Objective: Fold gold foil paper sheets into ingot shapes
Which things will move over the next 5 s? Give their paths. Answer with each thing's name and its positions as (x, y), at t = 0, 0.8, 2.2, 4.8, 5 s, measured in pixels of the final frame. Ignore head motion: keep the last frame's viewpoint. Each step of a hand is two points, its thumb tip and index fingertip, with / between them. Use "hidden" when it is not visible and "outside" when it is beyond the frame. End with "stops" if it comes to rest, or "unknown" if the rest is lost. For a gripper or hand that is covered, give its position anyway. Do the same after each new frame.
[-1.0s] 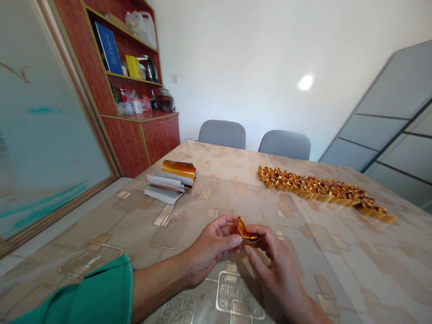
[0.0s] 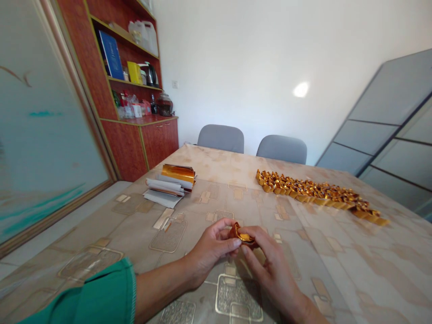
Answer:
gold foil ingot: (242, 236) (252, 231) (246, 232) hidden hidden
left hand: (245, 243)/(238, 230) (245, 238)/(242, 227) (242, 233)/(237, 224) unknown
right hand: (244, 248)/(236, 236) (256, 239)/(252, 238) (254, 239)/(251, 240) (249, 229)/(246, 235) (249, 228)/(246, 235)

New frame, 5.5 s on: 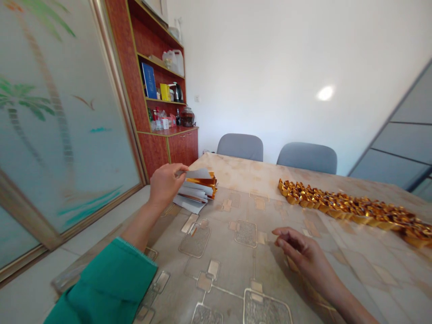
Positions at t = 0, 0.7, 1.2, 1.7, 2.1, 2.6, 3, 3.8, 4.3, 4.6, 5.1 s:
gold foil sheet with white back: (196, 174) (272, 244) (272, 268) (277, 257) (274, 260) (273, 259) (272, 259) (275, 254) (277, 259) (276, 258) (271, 257)
left hand: (185, 173)/(189, 173) (251, 259)/(261, 269) (271, 317)/(281, 281) (253, 259)/(265, 243) (250, 254)/(262, 246) (250, 253)/(260, 243) (254, 255)/(265, 248) (263, 270)/(281, 273) (266, 273)/(280, 273) (266, 275)/(281, 271) (248, 273)/(257, 270)
right hand: (278, 238)/(273, 237) (287, 244)/(286, 243) (295, 290)/(290, 292) (300, 259)/(304, 277) (293, 260)/(303, 273) (291, 261)/(299, 270) (291, 260)/(299, 269) (288, 277)/(277, 272) (299, 286)/(290, 282) (293, 291)/(282, 274) (297, 292)/(284, 277)

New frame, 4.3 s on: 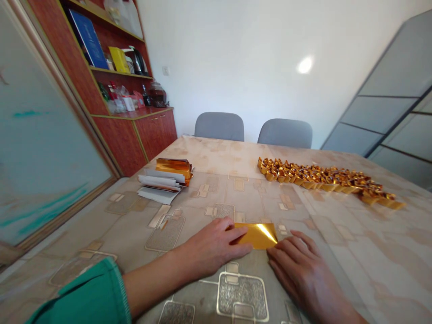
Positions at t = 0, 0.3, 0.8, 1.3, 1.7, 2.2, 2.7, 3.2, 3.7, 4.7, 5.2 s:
gold foil sheet with white back: (253, 237) (253, 236) (247, 236) (247, 236) (244, 231) (245, 232) (245, 233) (245, 235) (243, 236) stops
left hand: (242, 253)/(256, 250) (242, 255)/(257, 248) (223, 257)/(233, 252) unknown
right hand: (273, 258)/(265, 256) (267, 264)/(258, 250) (271, 263)/(260, 252) (272, 259)/(268, 263) (243, 244)/(243, 250) (240, 248)/(241, 250) (245, 247)/(243, 256) (240, 250)/(240, 260) (239, 245)/(245, 257) (242, 243)/(245, 248) (244, 249)/(240, 245)

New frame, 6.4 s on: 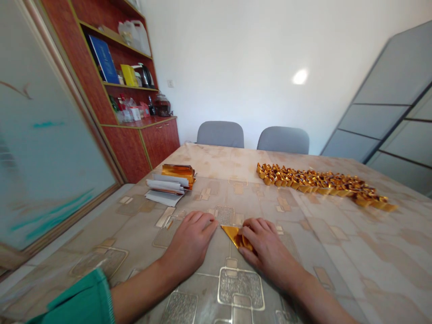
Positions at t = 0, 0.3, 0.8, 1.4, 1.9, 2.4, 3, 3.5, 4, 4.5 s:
gold foil sheet with white back: (236, 236) (237, 237) (236, 235) (233, 249) (235, 236) (229, 240) (227, 241) (228, 236) (229, 240) (228, 240)
left hand: (212, 233)/(219, 227) (226, 254)/(235, 243) (228, 262)/(233, 242) (234, 242)/(240, 231) (233, 247)/(234, 247) (223, 262)/(220, 264) (213, 254)/(211, 259) (221, 259)/(222, 258) (222, 270)/(228, 259) (212, 275)/(225, 262)
right hand: (241, 246)/(238, 240) (242, 246)/(238, 241) (241, 247)/(239, 242) (247, 246)/(238, 247) (231, 263)/(230, 268) (230, 269)/(228, 261) (229, 244)/(232, 252) (229, 244)/(231, 248) (232, 247)/(231, 248) (236, 245)/(237, 255)

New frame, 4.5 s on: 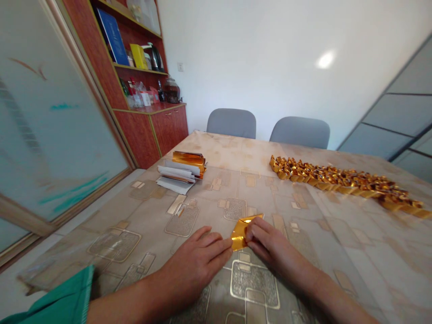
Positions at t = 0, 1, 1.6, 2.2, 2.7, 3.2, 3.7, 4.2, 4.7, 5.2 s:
gold foil sheet with white back: (240, 233) (242, 237) (248, 239) (250, 235) (248, 216) (258, 211) (258, 211) (257, 208) (259, 209) (261, 207)
left hand: (224, 266)/(237, 255) (240, 221)/(242, 220) (249, 222)/(253, 216) (251, 216)/(248, 219) (246, 202)/(237, 200) (257, 220)/(258, 205) (256, 225)/(259, 201) (256, 220)/(255, 197) (257, 226)/(260, 201) (259, 235)/(260, 198)
right hand: (248, 239)/(250, 250) (250, 240)/(250, 239) (260, 222)/(261, 220) (277, 209)/(278, 219) (255, 232)/(249, 233) (258, 223)/(254, 222) (263, 221)/(267, 230) (253, 224)/(258, 238) (259, 226)/(257, 235) (263, 219)/(258, 224)

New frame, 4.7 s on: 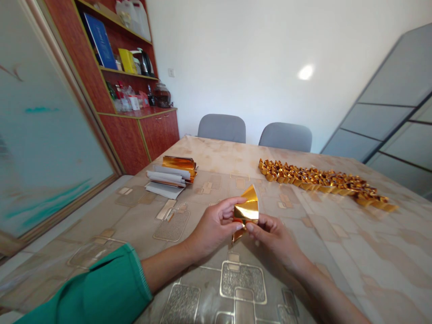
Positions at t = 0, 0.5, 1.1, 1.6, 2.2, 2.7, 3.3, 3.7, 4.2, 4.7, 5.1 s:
gold foil sheet with white back: (247, 210) (248, 208) (254, 219) (264, 241) (256, 260) (253, 256) (253, 251) (253, 251) (252, 252) (254, 251) (251, 253)
left hand: (245, 226)/(247, 202) (247, 235)/(248, 199) (243, 248)/(257, 209) (239, 232)/(244, 242) (240, 269)/(246, 267) (240, 271)/(244, 271) (238, 271)/(256, 258) (241, 271)/(250, 262) (239, 271)/(253, 261) (239, 273)/(252, 261) (236, 277)/(256, 263)
right hand: (246, 225)/(245, 234) (250, 218)/(246, 224) (265, 208)/(254, 212) (265, 242)/(268, 245) (268, 275)/(266, 278) (266, 261)/(263, 267) (258, 244)/(262, 252) (255, 242)/(261, 249) (253, 244)/(262, 249) (254, 242)/(262, 243) (253, 249)/(260, 250)

